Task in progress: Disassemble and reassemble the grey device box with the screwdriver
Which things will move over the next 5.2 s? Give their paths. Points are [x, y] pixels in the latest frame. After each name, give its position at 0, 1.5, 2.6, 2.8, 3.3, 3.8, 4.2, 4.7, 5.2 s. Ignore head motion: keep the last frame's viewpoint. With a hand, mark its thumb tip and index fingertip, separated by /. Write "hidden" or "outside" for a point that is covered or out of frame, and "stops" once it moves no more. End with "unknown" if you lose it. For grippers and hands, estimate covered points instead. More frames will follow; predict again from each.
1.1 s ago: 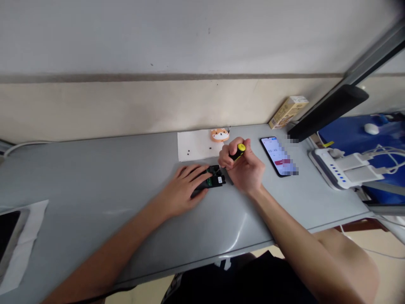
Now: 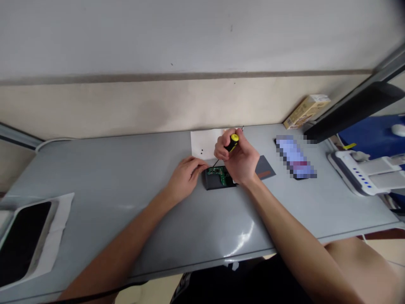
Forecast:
right hand: [238, 126]/[229, 146] [245, 124]/[233, 147] [247, 125]/[232, 148] [247, 124]/[234, 147] [249, 124]/[236, 146] [244, 127]/[233, 148] stops

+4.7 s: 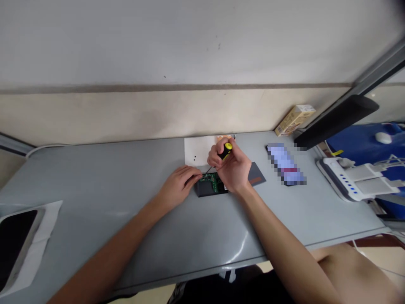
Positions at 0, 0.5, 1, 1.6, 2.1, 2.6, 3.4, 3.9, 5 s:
black and yellow screwdriver: [221, 156] [222, 155] [222, 156] [222, 155] [222, 156] [220, 159] [251, 143] [265, 142] [265, 141]
small black screw: hidden hidden hidden hidden hidden [203, 174] [210, 160] hidden hidden
left hand: [200, 176]/[202, 179] [199, 175]/[201, 177] [201, 177]/[200, 177] [201, 177]/[199, 176] [200, 174]/[198, 173] [201, 176]/[200, 176] [211, 160]/[207, 161] [222, 158]/[220, 160] [204, 147]/[201, 151]
right hand: [232, 135]/[224, 153] [234, 134]/[226, 152] [232, 136]/[223, 154] [234, 135]/[224, 153] [237, 134]/[225, 152] [232, 137]/[221, 157] [270, 128]/[263, 138] [285, 128]/[277, 136] [286, 125]/[276, 136]

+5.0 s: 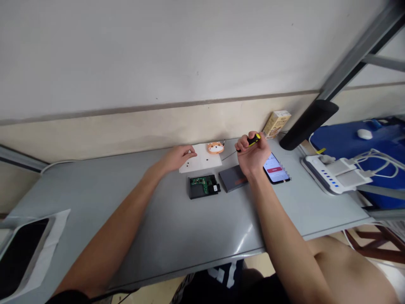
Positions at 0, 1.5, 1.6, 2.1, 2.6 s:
left hand: [196, 154]/[194, 158] [204, 158]/[200, 162] [199, 158]/[196, 162] [202, 155]/[198, 160] [211, 162]/[211, 163]

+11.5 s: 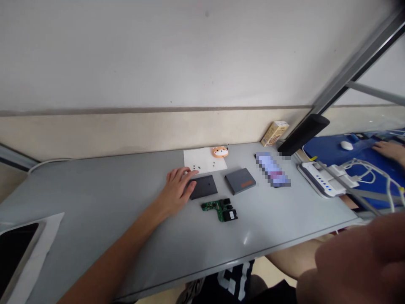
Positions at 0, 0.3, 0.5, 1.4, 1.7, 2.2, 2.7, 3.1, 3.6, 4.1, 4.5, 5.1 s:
black and yellow screwdriver: hidden hidden [261, 202] [240, 164] [235, 169] [236, 170] [239, 171] [240, 167] stops
left hand: [192, 183]/[197, 174] [194, 185]/[200, 178] [191, 184]/[198, 180] [211, 210]/[215, 205] [217, 215]/[222, 210] [215, 214]/[224, 210] [188, 181]/[192, 179] [188, 183]/[191, 185] stops

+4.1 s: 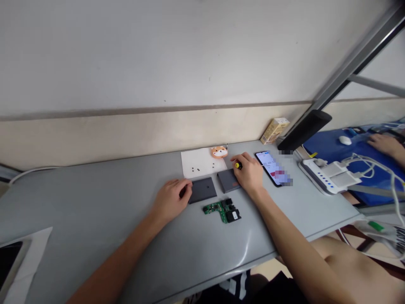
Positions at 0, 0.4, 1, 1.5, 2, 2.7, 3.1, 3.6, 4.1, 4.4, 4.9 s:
black and yellow screwdriver: [239, 165] [237, 169] [239, 168] [236, 169] [244, 166] [244, 216] [228, 167] [221, 186] [221, 188] [252, 166] [234, 162]
green circuit board: [224, 209] [224, 209] [224, 209] [224, 209] [224, 209] [221, 212] [212, 164] [205, 186] [206, 187] stops
left hand: [188, 188]/[191, 190] [189, 187]/[193, 190] [189, 187]/[192, 190] [191, 185]/[193, 183] [178, 182]/[181, 179] [167, 185]/[168, 192] [182, 188]/[186, 188] [184, 188]/[186, 187] [185, 189]/[188, 187] [188, 189]/[191, 183] [210, 198]/[217, 181]
right hand: [238, 164]/[232, 162] [234, 164]/[229, 165] [234, 164]/[228, 165] [232, 168]/[227, 168] [240, 165]/[233, 164] [229, 226]/[221, 212] [217, 173]/[213, 164] [213, 195]/[209, 188] [213, 199]/[209, 189] [249, 159]/[239, 155] [231, 155]/[230, 163]

